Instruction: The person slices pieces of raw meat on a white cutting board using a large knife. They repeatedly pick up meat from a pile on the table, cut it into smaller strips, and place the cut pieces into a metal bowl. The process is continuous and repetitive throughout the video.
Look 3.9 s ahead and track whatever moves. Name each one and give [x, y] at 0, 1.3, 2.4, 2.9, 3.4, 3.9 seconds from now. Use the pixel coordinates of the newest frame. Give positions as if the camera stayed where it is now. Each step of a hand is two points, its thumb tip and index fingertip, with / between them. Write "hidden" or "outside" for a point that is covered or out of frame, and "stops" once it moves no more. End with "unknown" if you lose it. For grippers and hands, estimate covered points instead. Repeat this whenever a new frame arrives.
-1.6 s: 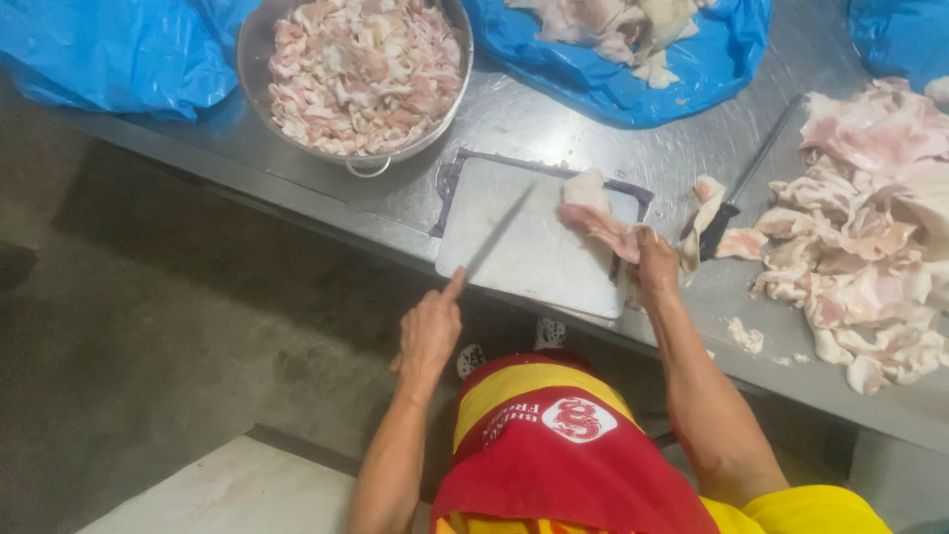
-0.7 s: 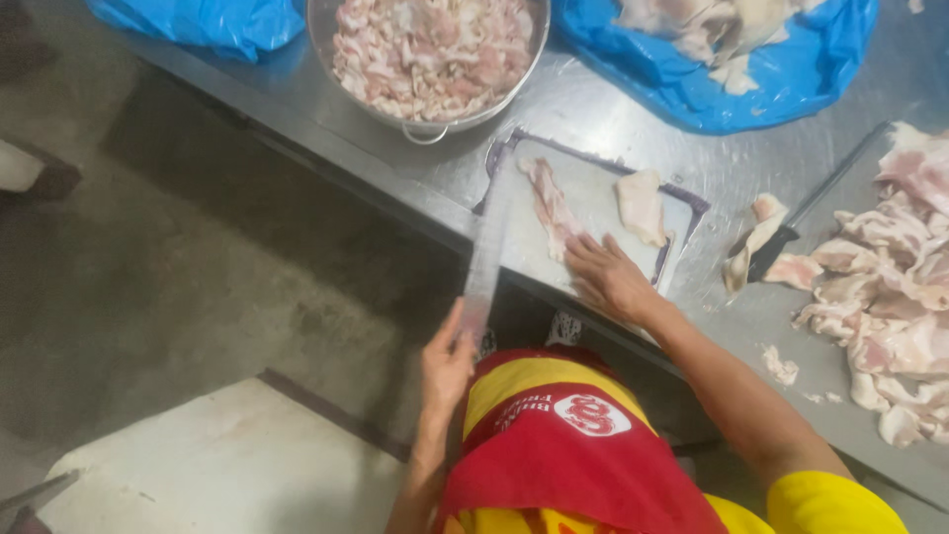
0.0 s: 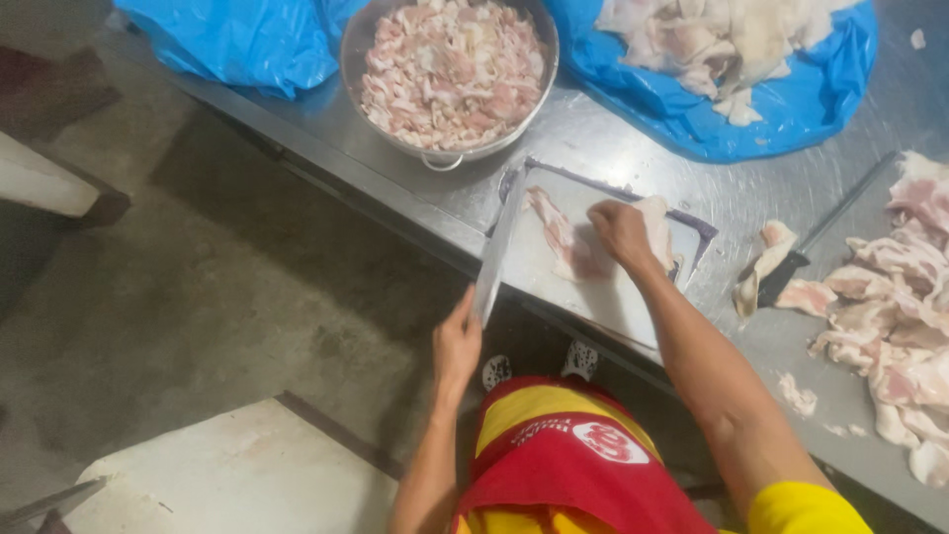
large kitchen knife: [495, 260] [496, 241] [510, 285] [523, 256] [531, 268] [520, 338]
pink meat strip: [564, 237] [547, 230] [521, 215] [520, 212] [523, 215] [534, 227]
left hand: [473, 312]/[468, 283] [469, 294]/[472, 269] [489, 338]/[484, 305] [505, 305]/[502, 273] [508, 326]/[509, 296] [490, 386]/[494, 353]
right hand: [593, 214]/[591, 213] [575, 310]/[561, 294] [547, 284]/[549, 246] [534, 290]/[545, 248] [528, 293]/[548, 247] [552, 276]/[571, 248]

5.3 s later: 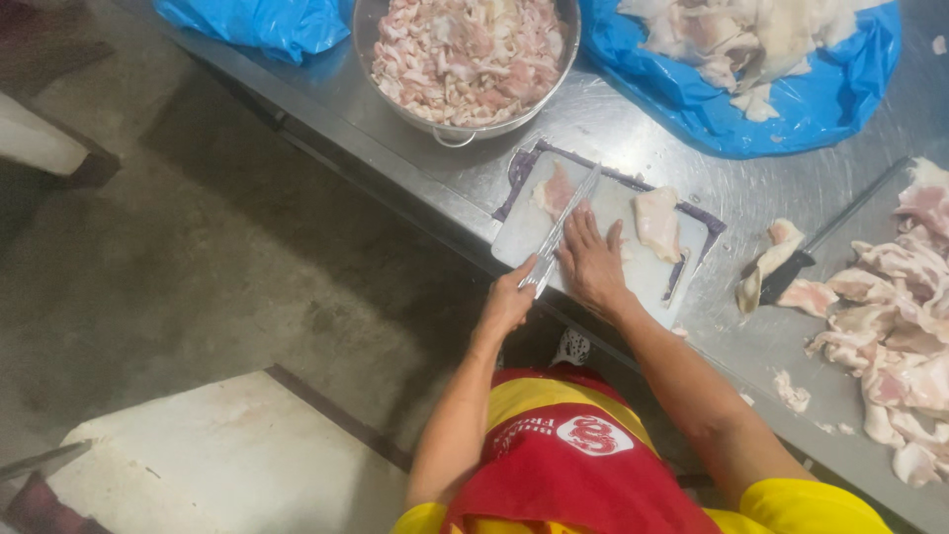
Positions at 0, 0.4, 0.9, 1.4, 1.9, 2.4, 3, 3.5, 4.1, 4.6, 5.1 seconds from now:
large kitchen knife: [558, 233] [510, 315] [510, 300] [500, 296] [510, 285] [501, 285] [541, 217] [556, 238] [489, 234] [547, 289] [560, 290]
pink meat strip: [556, 194] [577, 212] [558, 109] hidden hidden hidden hidden hidden hidden hidden hidden
flat pale piece of pork skin: [657, 223] [657, 223] [657, 223] [657, 223] [645, 210] [581, 228] [584, 239] [585, 241] [585, 189] [572, 252] [564, 250]
left hand: [527, 289]/[533, 258] [468, 358]/[476, 326] [488, 347]/[486, 316] [479, 354]/[474, 325] [490, 337]/[487, 309] [478, 343]/[476, 310] [515, 267]/[518, 238] [518, 279]/[524, 251] [476, 302]/[466, 270] [510, 339]/[514, 306] [523, 337]/[529, 307]
right hand: [561, 251]/[572, 218] [622, 233]/[626, 228] [578, 96]/[567, 77] [679, 205]/[698, 206] [642, 217]/[658, 207] [597, 303]/[585, 288] [617, 315]/[609, 291] [589, 286]/[586, 256] [605, 189]/[586, 180] [620, 317]/[620, 283] [587, 296]/[604, 257]

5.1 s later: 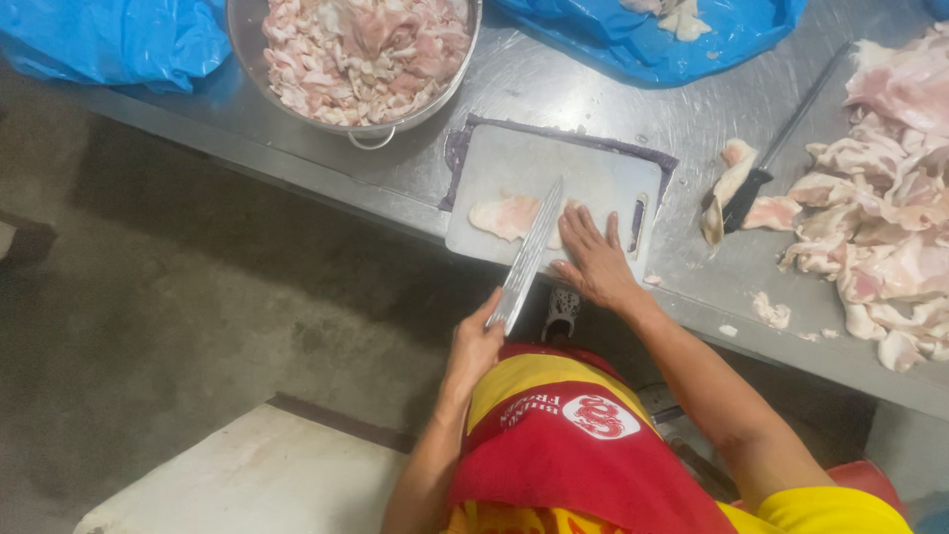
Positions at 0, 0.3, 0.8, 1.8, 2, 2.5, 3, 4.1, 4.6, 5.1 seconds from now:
large kitchen knife: [526, 264] [559, 215] [525, 318] [486, 267] [493, 233] [501, 242] [496, 295] [507, 272] [504, 292] [527, 236]
flat pale piece of pork skin: [522, 220] [518, 218] [525, 221] [508, 214] [511, 213] [512, 214] [505, 214] [506, 209] stops
left hand: [499, 321]/[499, 288] [530, 267]/[530, 233] [484, 376]/[486, 340] [476, 331]/[467, 296] [490, 304]/[480, 270] [494, 310]/[485, 276] [482, 356]/[476, 318] [493, 321]/[489, 283] [481, 348]/[478, 313] [513, 287]/[511, 252]
right hand: [556, 262]/[565, 218] [558, 261]/[569, 217] [574, 238]/[584, 220] [511, 258]/[515, 205] [509, 261]/[515, 204] [508, 260]/[516, 207] [509, 256]/[520, 203] [514, 259]/[525, 207] [534, 261]/[540, 211] [530, 257]/[543, 205]

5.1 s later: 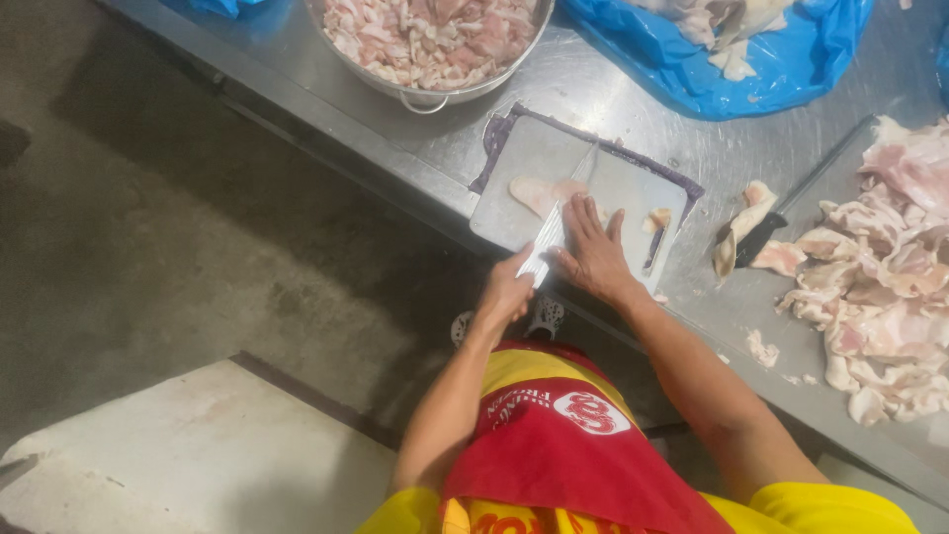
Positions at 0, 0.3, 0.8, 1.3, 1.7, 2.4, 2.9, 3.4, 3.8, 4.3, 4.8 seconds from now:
large kitchen knife: [553, 230] [553, 229] [522, 290] [542, 274] [603, 199] [556, 225] [586, 259] [498, 261] [489, 265] [475, 261] [464, 249]
flat pale piece of pork skin: [546, 196] [543, 192] [544, 201] [559, 196] [559, 193] [579, 205] [579, 205] [579, 205] [579, 205] [580, 178] hidden
small yellowish fat scrap: [657, 220] [657, 220] [657, 220] [657, 220] [657, 220] [657, 220] [657, 220] [656, 190] hidden hidden hidden
thin ragged slice of fat: hidden hidden hidden [603, 220] [600, 215] [627, 217] [647, 251] hidden hidden hidden hidden
left hand: [530, 277]/[532, 243] [528, 277]/[533, 240] [497, 329]/[499, 296] [513, 310]/[519, 278] [553, 278]/[560, 267] [530, 281]/[526, 244] [521, 321]/[539, 283] [467, 327]/[463, 293] [464, 329]/[458, 296] [462, 324]/[453, 291] [454, 317]/[440, 286]
right hand: [551, 251]/[571, 204] [551, 245]/[571, 198] [548, 232]/[567, 205] [556, 226]/[557, 215] [550, 233]/[551, 214] [659, 209]/[661, 211] [678, 249]/[683, 245] [650, 194]/[648, 194] [601, 136]/[616, 134] [576, 159]/[579, 165] [702, 224]/[701, 213]

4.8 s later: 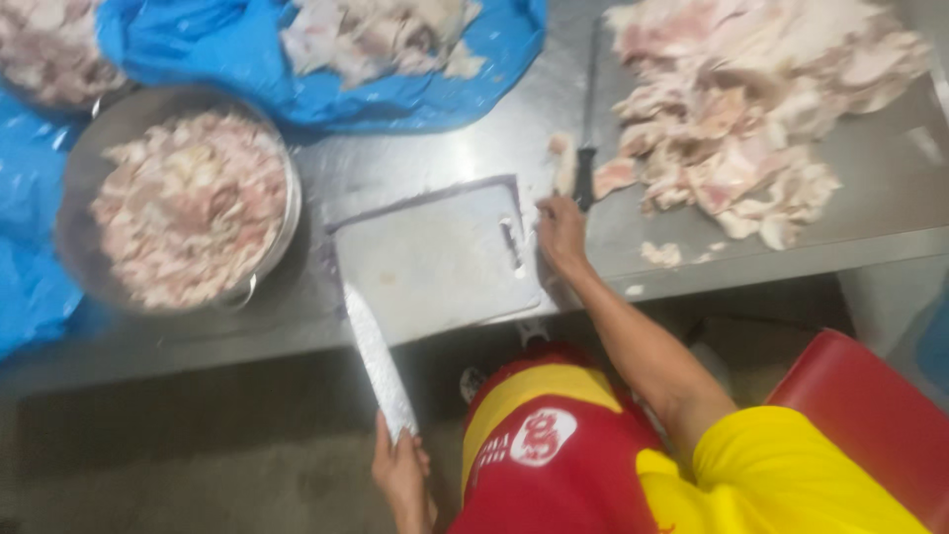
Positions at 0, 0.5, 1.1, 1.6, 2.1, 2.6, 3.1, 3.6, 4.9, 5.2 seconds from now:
large kitchen knife: [380, 371] [389, 374] [399, 377] [374, 358] [356, 375] [343, 389] [393, 361] [371, 339] [415, 301] [422, 334]
long curved strip of pork skin: [564, 168] [564, 168] [544, 194] [432, 288] [408, 290] [404, 288] [424, 285] [413, 296] [404, 278] [410, 279]
left hand: [407, 434]/[382, 414] [410, 437]/[385, 414] [427, 440]/[401, 419] [404, 425]/[375, 400] [378, 444]/[355, 419] [386, 457]/[359, 436] [413, 433]/[390, 407] [389, 403]/[368, 378] [430, 366]/[413, 337] [428, 401]/[413, 367]
right hand: [548, 215]/[541, 208] [614, 216]/[611, 196] [551, 187]/[545, 184] [473, 284]/[467, 262] [408, 294]/[405, 274] [396, 288]/[368, 264] [504, 327]/[501, 313] [446, 314]/[431, 297] [434, 337]/[425, 292] [432, 333]/[429, 285]

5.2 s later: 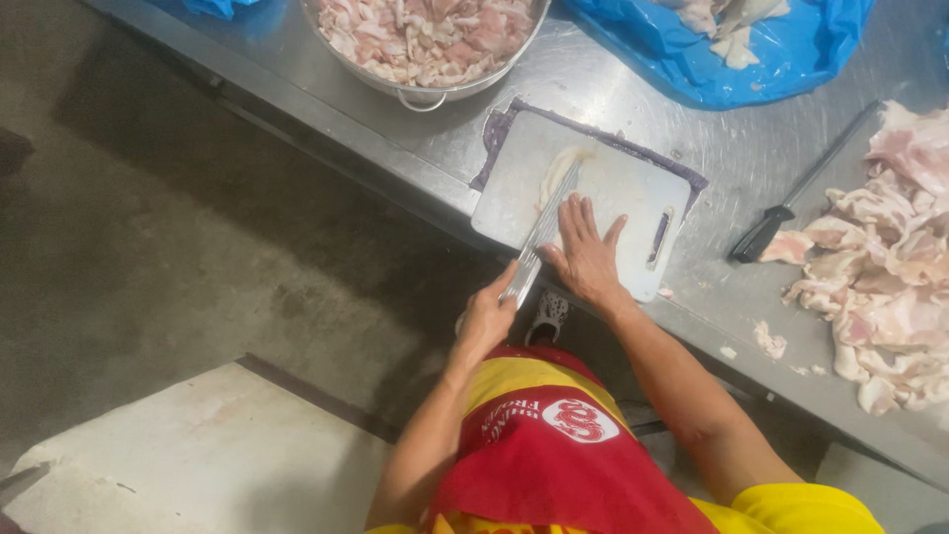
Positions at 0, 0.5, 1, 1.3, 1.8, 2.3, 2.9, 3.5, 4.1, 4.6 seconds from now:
large kitchen knife: [541, 240] [519, 273] [531, 261] [560, 219] [575, 215] [555, 289] [555, 276] [560, 292] [495, 296] [521, 275]
long curved strip of pork skin: [558, 185] [561, 198] [560, 182] [568, 170] [568, 172] [572, 180] [585, 179] [585, 179] [580, 149] [641, 24]
small pinkish meat trimming: hidden hidden hidden hidden hidden hidden [614, 219] [638, 171] hidden hidden
left hand: [509, 300]/[511, 263] [480, 322]/[491, 284] [495, 307]/[502, 270] [534, 277]/[537, 242] [560, 276]/[557, 239] [520, 338]/[526, 304] [515, 330]/[520, 292] [515, 344]/[519, 308] [483, 367]/[471, 330] [503, 336]/[494, 302]
right hand: [544, 245]/[567, 202] [586, 249]/[602, 210] [554, 254]/[568, 212] [557, 243]/[575, 202] [572, 192]/[611, 162] [584, 188]/[626, 165] [623, 219]/[626, 214] [646, 156]/[638, 155] [576, 156]/[605, 151] [682, 26]/[675, 9]

